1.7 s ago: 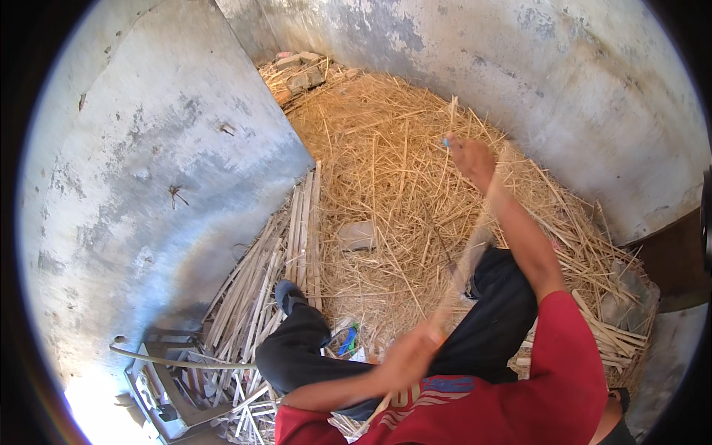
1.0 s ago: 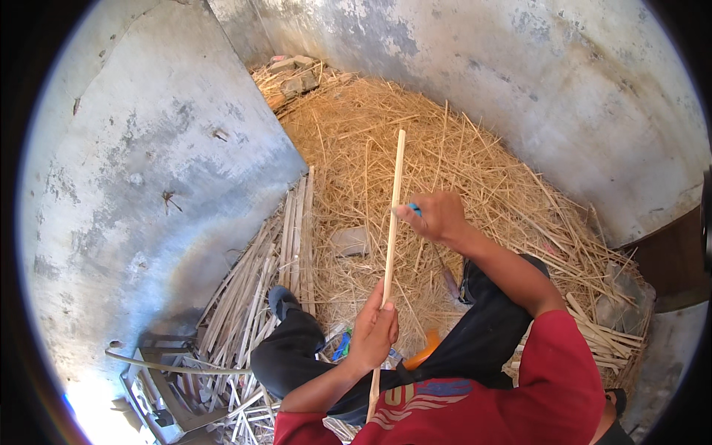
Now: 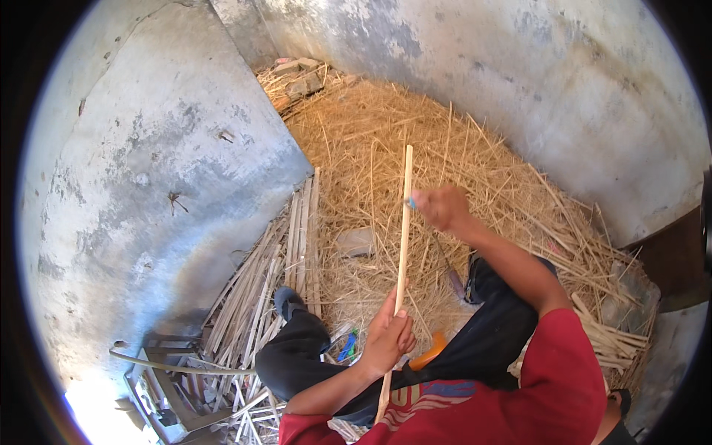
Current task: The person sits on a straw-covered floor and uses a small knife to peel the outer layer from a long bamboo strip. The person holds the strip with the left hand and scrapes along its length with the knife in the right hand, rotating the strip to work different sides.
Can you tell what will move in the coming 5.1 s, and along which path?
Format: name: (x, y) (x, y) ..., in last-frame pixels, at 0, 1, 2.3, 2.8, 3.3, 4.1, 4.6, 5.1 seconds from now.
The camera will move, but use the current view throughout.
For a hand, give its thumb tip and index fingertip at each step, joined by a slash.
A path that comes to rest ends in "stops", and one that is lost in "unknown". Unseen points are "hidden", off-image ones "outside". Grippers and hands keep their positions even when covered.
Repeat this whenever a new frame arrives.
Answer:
long bamboo strip: (402, 280) (401, 273) (395, 244) (374, 250) (388, 260) (437, 273) (369, 271) (390, 267)
small blue utility knife: (412, 202) (459, 151) (419, 194) (389, 247) (416, 182) (483, 132) (415, 220) (407, 235)
left hand: (405, 308)/(406, 282) (400, 304)/(404, 279) (391, 273)/(387, 249) (377, 282)/(370, 261) (386, 291)/(379, 269) (404, 380)/(399, 358) (372, 330)/(373, 310) (393, 331)/(389, 307)
right hand: (418, 185)/(430, 199) (462, 136)/(457, 167) (400, 219)/(427, 207) (380, 251)/(406, 236) (396, 207)/(418, 204) (486, 127)/(486, 141) (415, 215)/(427, 216) (393, 262)/(418, 244)

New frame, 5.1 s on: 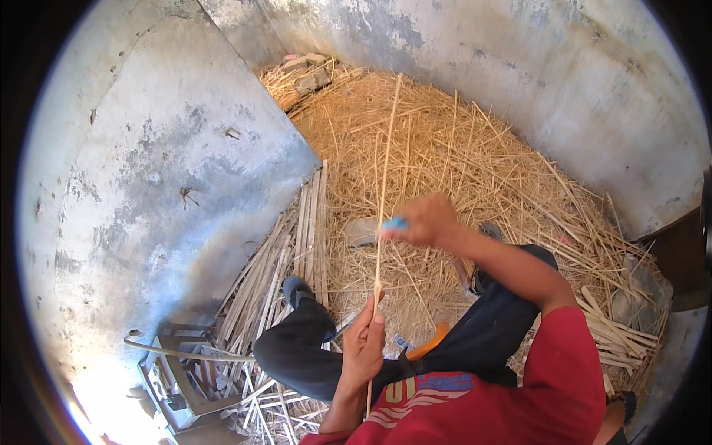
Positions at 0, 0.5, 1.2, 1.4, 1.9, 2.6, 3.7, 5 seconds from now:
long bamboo strip: (378, 256) (376, 257) (390, 261) (372, 254) (386, 262) (426, 264) (370, 267) (382, 278)
small blue utility knife: (395, 225) (390, 244) (411, 192) (385, 261) (408, 197) (474, 123) (384, 259) (405, 217)
left hand: (378, 318)/(377, 295) (380, 320)/(379, 297) (384, 327)/(383, 303) (377, 319)/(372, 294) (384, 332)/(375, 309) (396, 377)/(393, 356) (376, 323)/(377, 301) (381, 337)/(370, 315)
right hand: (380, 251)/(408, 234) (380, 251)/(410, 234) (385, 221)/(417, 215) (374, 265)/(406, 246) (391, 202)/(421, 207) (463, 117)/(479, 140) (372, 262)/(406, 250) (385, 232)/(414, 231)

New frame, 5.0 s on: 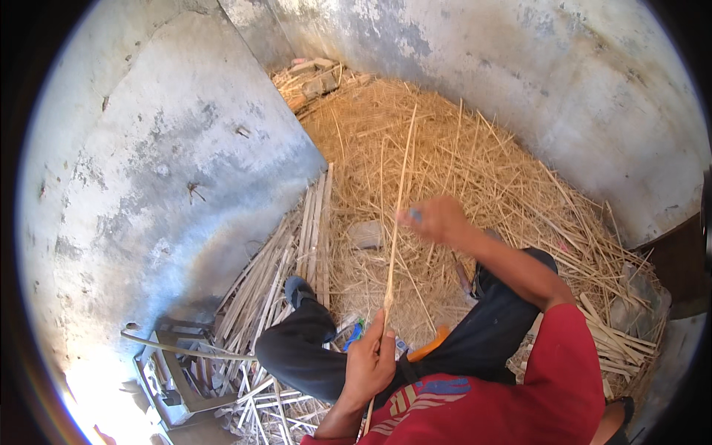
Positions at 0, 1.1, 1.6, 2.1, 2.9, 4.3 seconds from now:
long bamboo strip: (390, 274) (375, 276) (388, 277) (400, 278) (381, 257) (385, 271)
small blue utility knife: (414, 216) (394, 257) (415, 205) (436, 161) (404, 255) (410, 206)
left hand: (388, 331)/(377, 310) (380, 326)/(371, 305) (385, 334)/(377, 314) (392, 346)/(385, 323) (379, 312)/(383, 291) (384, 326)/(375, 305)
right hand: (394, 229)/(422, 230) (381, 253)/(410, 251) (396, 218)/(419, 220) (423, 157)/(447, 181) (391, 255)/(420, 249) (388, 228)/(413, 232)

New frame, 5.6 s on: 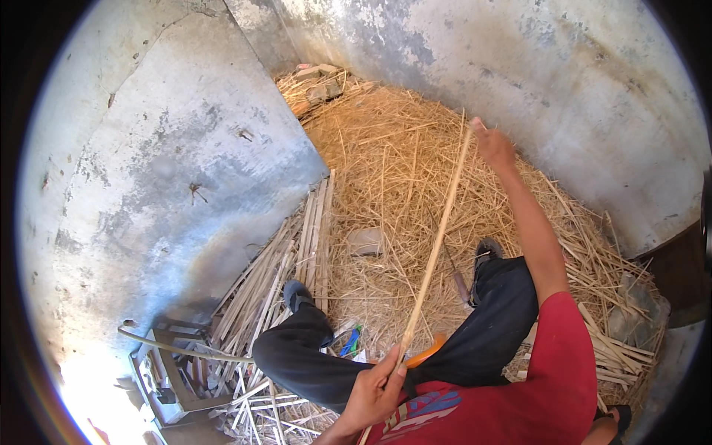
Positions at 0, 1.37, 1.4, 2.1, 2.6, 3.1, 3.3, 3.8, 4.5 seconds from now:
long bamboo strip: (427, 280) (382, 271) (386, 269) (394, 263) (430, 255) (371, 258) (381, 259) (395, 265) (432, 272)
small blue utility knife: (479, 127) (404, 234) (406, 224) (410, 222) (396, 238) (403, 263) (403, 268) (416, 216) (458, 129)
left hand: (402, 370)/(398, 345) (375, 325)/(386, 334) (376, 325)/(387, 334) (382, 329)/(394, 340) (405, 344)/(419, 355) (363, 311)/(379, 296) (375, 314)/(375, 286) (390, 322)/(387, 293) (410, 357)/(408, 326)
right hand: (473, 122)/(481, 152) (387, 239)/(406, 241) (389, 236)/(409, 240) (413, 216)/(425, 233) (398, 241)/(414, 249) (393, 275)/(408, 257) (391, 282)/(416, 262) (398, 228)/(418, 233) (457, 120)/(464, 142)

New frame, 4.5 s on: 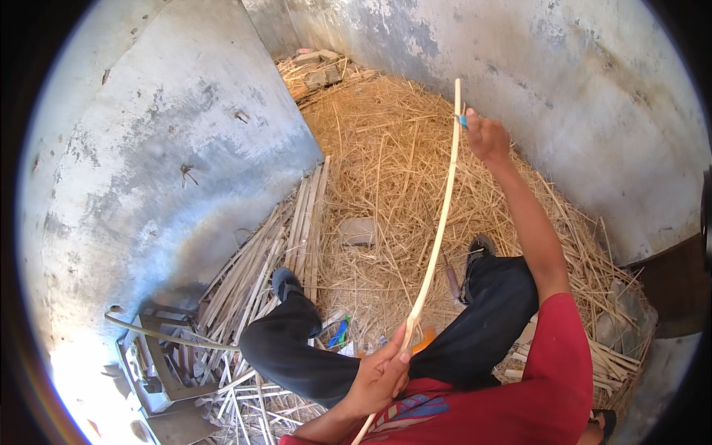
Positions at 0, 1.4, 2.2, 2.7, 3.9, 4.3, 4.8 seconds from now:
long bamboo strip: (431, 267) (393, 263) (398, 272) (430, 289) (371, 246) (379, 249) (383, 243)
small blue utility knife: (463, 121) (410, 248) (428, 178) (474, 133) (397, 268) stops
left hand: (405, 354)/(403, 322) (387, 332)/(379, 303) (389, 345)/(383, 316) (405, 367)/(401, 337) (368, 324)/(358, 292) (377, 324)/(365, 294) (378, 322)/(370, 293)
right hand: (464, 112)/(468, 135) (398, 255)/(423, 240) (413, 183)/(434, 191) (467, 131)/(468, 142) (393, 289)/(409, 260) (393, 283)/(412, 254) (391, 285)/(414, 252)

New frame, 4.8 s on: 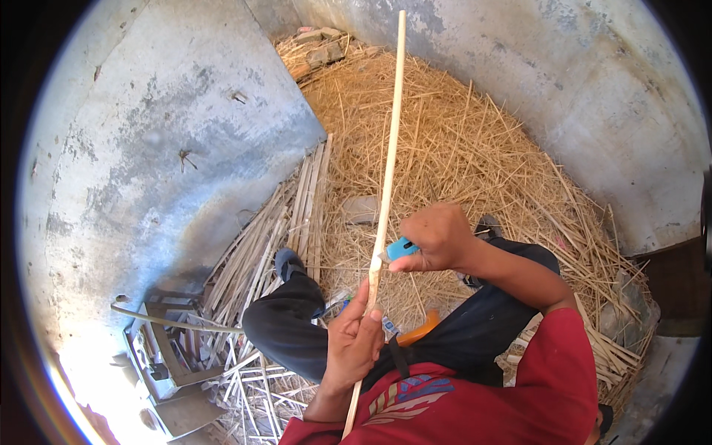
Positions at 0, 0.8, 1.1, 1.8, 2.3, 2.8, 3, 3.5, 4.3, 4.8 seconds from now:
long bamboo strip: (383, 226) (385, 237) (390, 241) (395, 241) (402, 234) (427, 252) (436, 253) (375, 245) stops
small blue utility knife: (400, 248) (409, 215) (409, 226) (419, 192) (431, 167) (474, 108) (489, 79) (483, 99) (394, 241) (395, 239)
left hand: (376, 310)/(369, 278) (381, 315)/(372, 283) (384, 318)/(374, 285) (387, 322)/(376, 287) (392, 322)/(381, 286) (399, 355)/(391, 320) (398, 368)/(392, 333) (366, 350)/(356, 318) (369, 334)/(360, 301) (369, 331)/(370, 300)
right hand: (391, 271)/(415, 236) (398, 233)/(426, 216) (397, 247)/(424, 224) (408, 207)/(436, 198) (420, 180)/(446, 172) (464, 114)/(471, 115) (480, 84)/(487, 87) (477, 102)/(485, 111) (382, 268)/(407, 243) (383, 255)/(411, 237)

